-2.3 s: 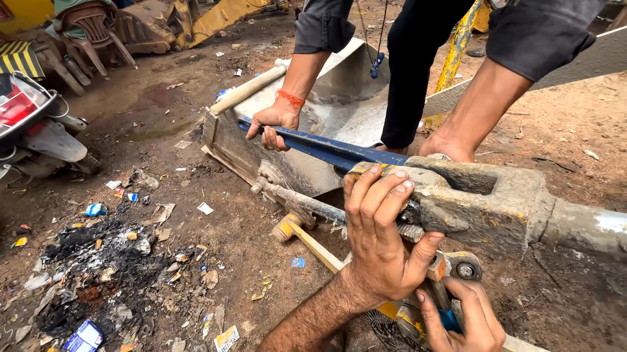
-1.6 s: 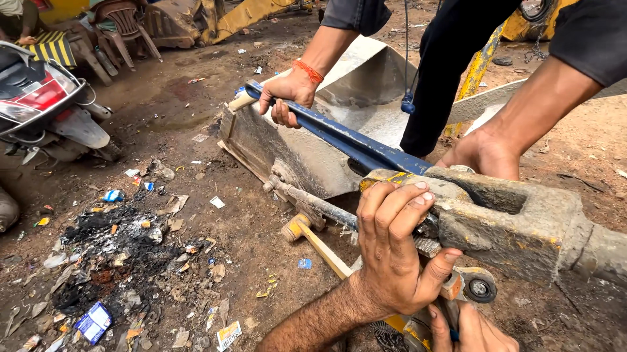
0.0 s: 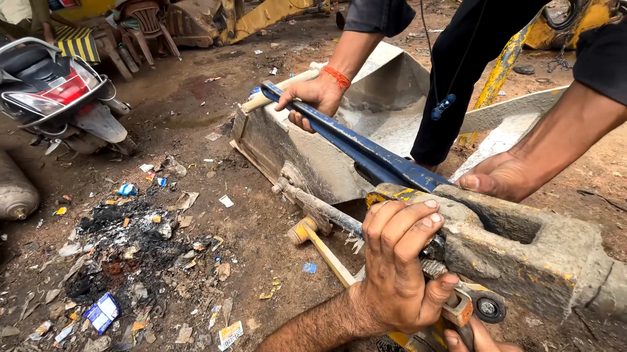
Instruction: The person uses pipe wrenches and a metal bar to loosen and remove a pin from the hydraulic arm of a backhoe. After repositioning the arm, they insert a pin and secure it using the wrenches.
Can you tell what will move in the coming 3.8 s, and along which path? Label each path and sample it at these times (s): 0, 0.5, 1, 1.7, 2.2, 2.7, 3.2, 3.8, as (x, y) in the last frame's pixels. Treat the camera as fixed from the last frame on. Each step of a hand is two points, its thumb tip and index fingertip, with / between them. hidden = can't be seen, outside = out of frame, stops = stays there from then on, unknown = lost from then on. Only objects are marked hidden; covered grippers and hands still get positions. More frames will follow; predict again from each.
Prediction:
small pipe wrench with light blue handle: (462, 325) (467, 326) (472, 336) (478, 342) (471, 341) (479, 344) (475, 338) (475, 339)
left hand: (459, 279)/(433, 219) (458, 280)/(435, 220) (450, 278)/(430, 218) (444, 276)/(422, 218) (447, 279)/(426, 222) (447, 276)/(425, 219) (440, 275)/(418, 219) (446, 275)/(422, 222)
right hand: (450, 325)/(462, 303) (453, 328)/(464, 305) (456, 331)/(460, 304) (463, 339)/(472, 312) (454, 336)/(467, 311) (459, 342)/(471, 314) (455, 336)/(467, 311) (455, 335)/(466, 311)

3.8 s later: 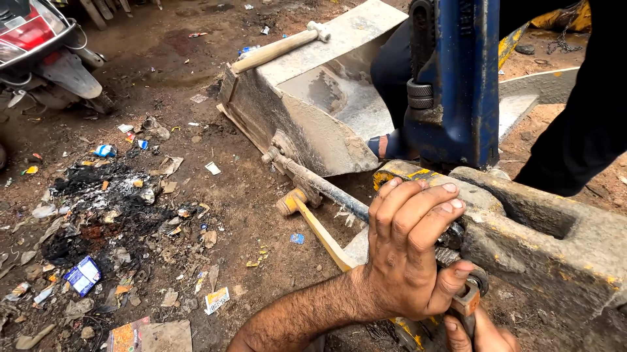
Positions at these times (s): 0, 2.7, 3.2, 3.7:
left hand: (472, 264)/(451, 206) (481, 263)/(465, 208) (462, 268)/(443, 208) (460, 266)/(443, 207)

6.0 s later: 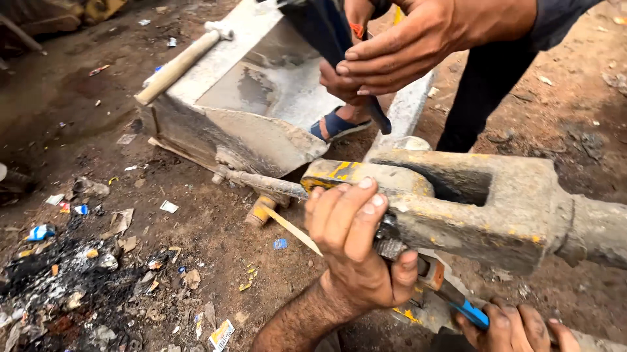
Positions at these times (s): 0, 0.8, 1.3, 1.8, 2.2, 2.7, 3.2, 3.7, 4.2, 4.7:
small pipe wrench with light blue handle: (449, 291) (438, 285) (431, 281) (431, 285) (440, 272) (457, 277) (458, 274) (449, 261) (447, 259) (454, 268)
left hand: (414, 253)/(377, 201) (427, 243)/(373, 189) (405, 235)/(361, 185) (468, 286)/(401, 230) (506, 302)/(470, 256) (540, 300)/(502, 251) (515, 300)/(491, 277) (536, 299)/(497, 258) (526, 319)/(488, 269) (510, 311)/(477, 266)

